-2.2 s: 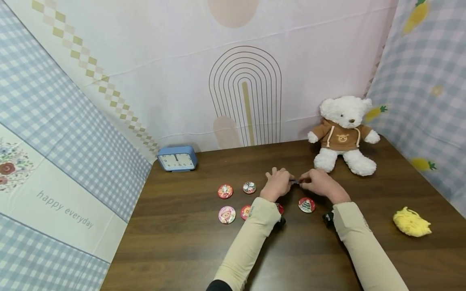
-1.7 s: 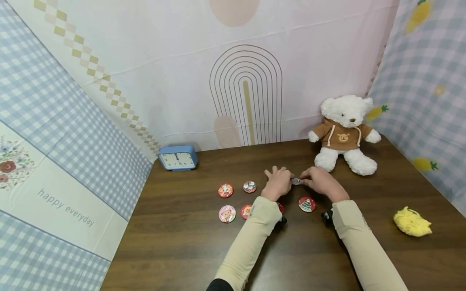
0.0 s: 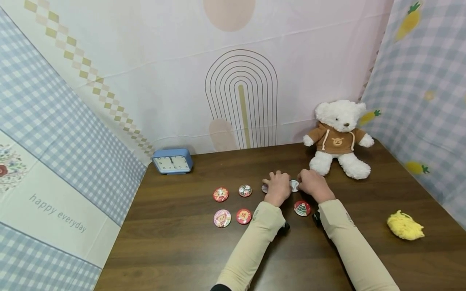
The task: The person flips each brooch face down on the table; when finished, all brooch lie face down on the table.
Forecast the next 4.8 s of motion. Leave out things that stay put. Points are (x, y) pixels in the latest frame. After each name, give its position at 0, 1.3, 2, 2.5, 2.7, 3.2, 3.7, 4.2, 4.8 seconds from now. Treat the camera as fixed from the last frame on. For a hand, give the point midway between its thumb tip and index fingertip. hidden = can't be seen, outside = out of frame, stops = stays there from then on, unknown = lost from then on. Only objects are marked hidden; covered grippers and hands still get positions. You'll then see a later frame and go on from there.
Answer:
left hand: (291, 184) (283, 187) (268, 189) (266, 190) (266, 189) (263, 185) (263, 184) (262, 187) (262, 189)
right hand: (302, 187) (285, 183) (273, 187) (272, 189) (272, 189) (271, 187) (271, 186) (275, 186) (271, 185)

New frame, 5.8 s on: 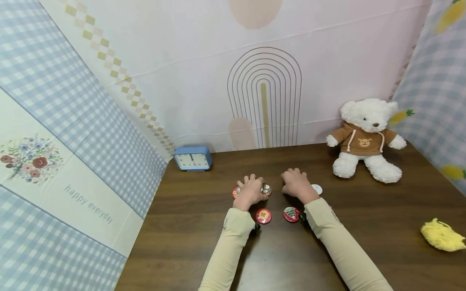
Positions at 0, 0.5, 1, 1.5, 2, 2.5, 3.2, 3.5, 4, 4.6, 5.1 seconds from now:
left hand: (268, 190) (264, 190) (264, 190) (262, 190) (262, 192) (263, 189) (262, 189) (260, 188) (249, 188) (240, 193) (239, 195)
right hand: (284, 186) (270, 186) (269, 192) (268, 192) (271, 190) (270, 187) (269, 189) (266, 185) (252, 185) (246, 192) (248, 193)

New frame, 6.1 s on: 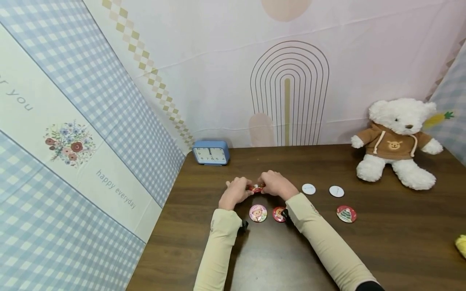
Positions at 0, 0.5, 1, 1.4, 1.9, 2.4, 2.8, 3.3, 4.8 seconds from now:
left hand: (255, 190) (253, 184) (253, 184) (256, 186) (257, 185) (257, 187) (256, 190) (257, 183) (254, 211)
right hand: (263, 190) (264, 183) (265, 184) (264, 184) (265, 185) (267, 185) (267, 186) (266, 187) (265, 212)

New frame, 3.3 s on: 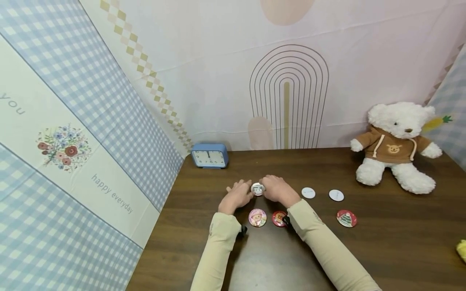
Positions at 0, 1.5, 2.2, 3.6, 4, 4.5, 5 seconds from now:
left hand: (255, 187) (253, 216) (254, 219) (251, 211) stops
right hand: (265, 191) (264, 216) (263, 220) (265, 214) stops

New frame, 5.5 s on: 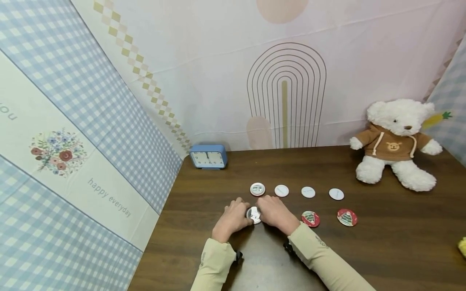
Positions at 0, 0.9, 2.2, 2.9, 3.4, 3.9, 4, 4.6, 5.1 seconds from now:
left hand: (253, 217) (269, 214) (276, 221) (276, 216) (276, 212) (276, 213) (276, 213) (276, 214) (285, 212)
right hand: (265, 213) (280, 215) (289, 219) (289, 214) (290, 210) (291, 210) (292, 210) (290, 212) (295, 213)

